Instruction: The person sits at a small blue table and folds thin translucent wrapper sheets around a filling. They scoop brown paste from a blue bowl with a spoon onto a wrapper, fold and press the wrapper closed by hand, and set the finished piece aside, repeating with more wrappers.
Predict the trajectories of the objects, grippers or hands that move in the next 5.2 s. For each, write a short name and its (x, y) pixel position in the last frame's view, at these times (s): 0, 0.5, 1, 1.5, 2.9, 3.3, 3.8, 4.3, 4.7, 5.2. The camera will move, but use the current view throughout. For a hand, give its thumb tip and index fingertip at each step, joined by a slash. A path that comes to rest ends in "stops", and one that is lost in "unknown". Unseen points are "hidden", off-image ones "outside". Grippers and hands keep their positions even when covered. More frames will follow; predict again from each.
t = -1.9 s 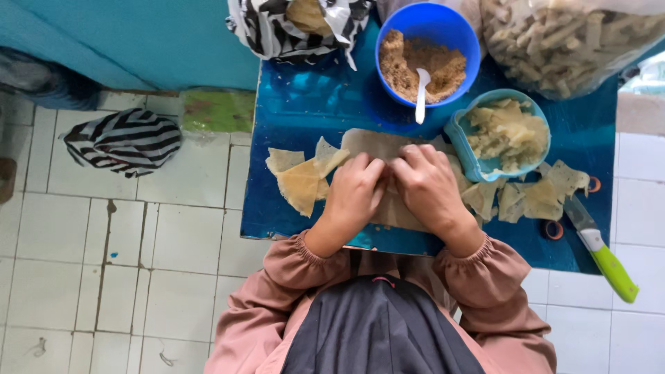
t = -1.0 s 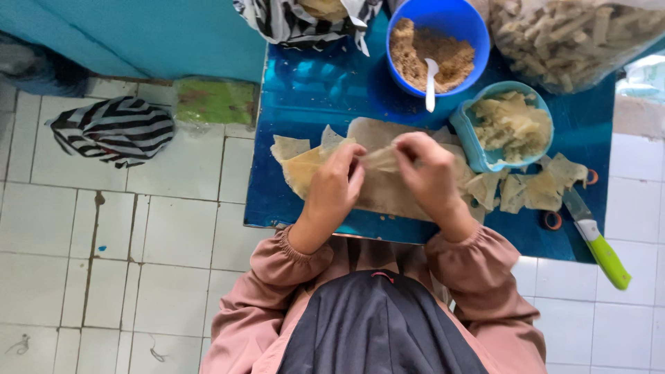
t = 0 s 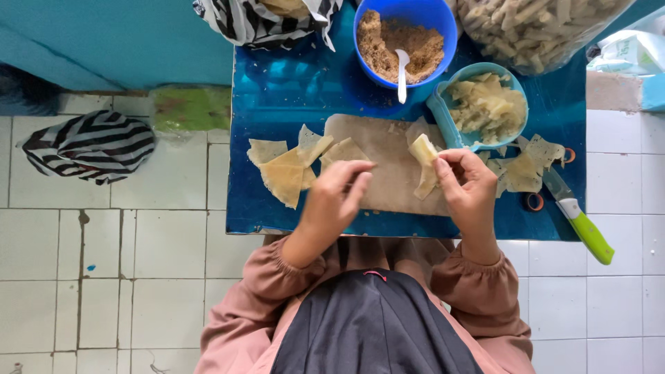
pale thin wrapper sheet: (424, 151) (396, 169) (394, 187) (365, 168) (355, 184) (349, 168) (363, 167) stops
pale yellow wrapper sheet: (424, 151) (400, 171) (400, 189) (454, 167) (402, 179) stops
left hand: (367, 177)/(367, 164) (390, 175)/(399, 177) (382, 176)/(382, 178) (354, 162)/(367, 163) (340, 168)/(342, 169) (338, 155)/(328, 146) (348, 158)/(342, 152) (351, 159)/(346, 146) (351, 159)/(334, 146) (354, 160)/(338, 151)
right hand: (435, 162)/(436, 159) (401, 180)/(407, 170) (413, 174)/(412, 171) (471, 168)/(474, 165) (372, 180)/(373, 167) (365, 160)/(373, 156) (426, 158)/(432, 144) (459, 145)/(474, 143) (387, 166)/(353, 143) (398, 157)/(373, 133)

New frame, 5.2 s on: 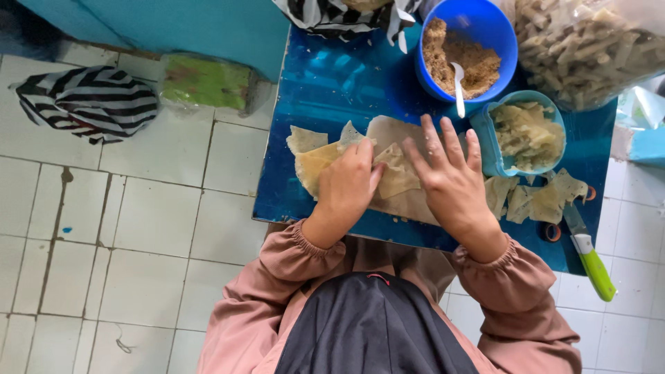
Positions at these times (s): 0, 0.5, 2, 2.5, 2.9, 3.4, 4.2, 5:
white plastic spoon: (459, 89) (459, 89) (504, 71) (455, 168) (419, 189) (463, 142) (466, 77) (466, 77)
left hand: (385, 165)/(370, 153) (384, 166)/(372, 156) (382, 166)/(380, 152) (376, 167)/(378, 147) (377, 165)/(378, 145) (380, 165)/(384, 148) (389, 181)/(401, 174) (375, 191)/(384, 168)
right hand: (430, 169)/(410, 141) (420, 167)/(399, 141) (547, 60)/(524, 66) (510, 172)/(491, 170) (445, 211)/(438, 204) (479, 179)/(481, 169) (412, 175)/(418, 170) (409, 200)/(399, 178)

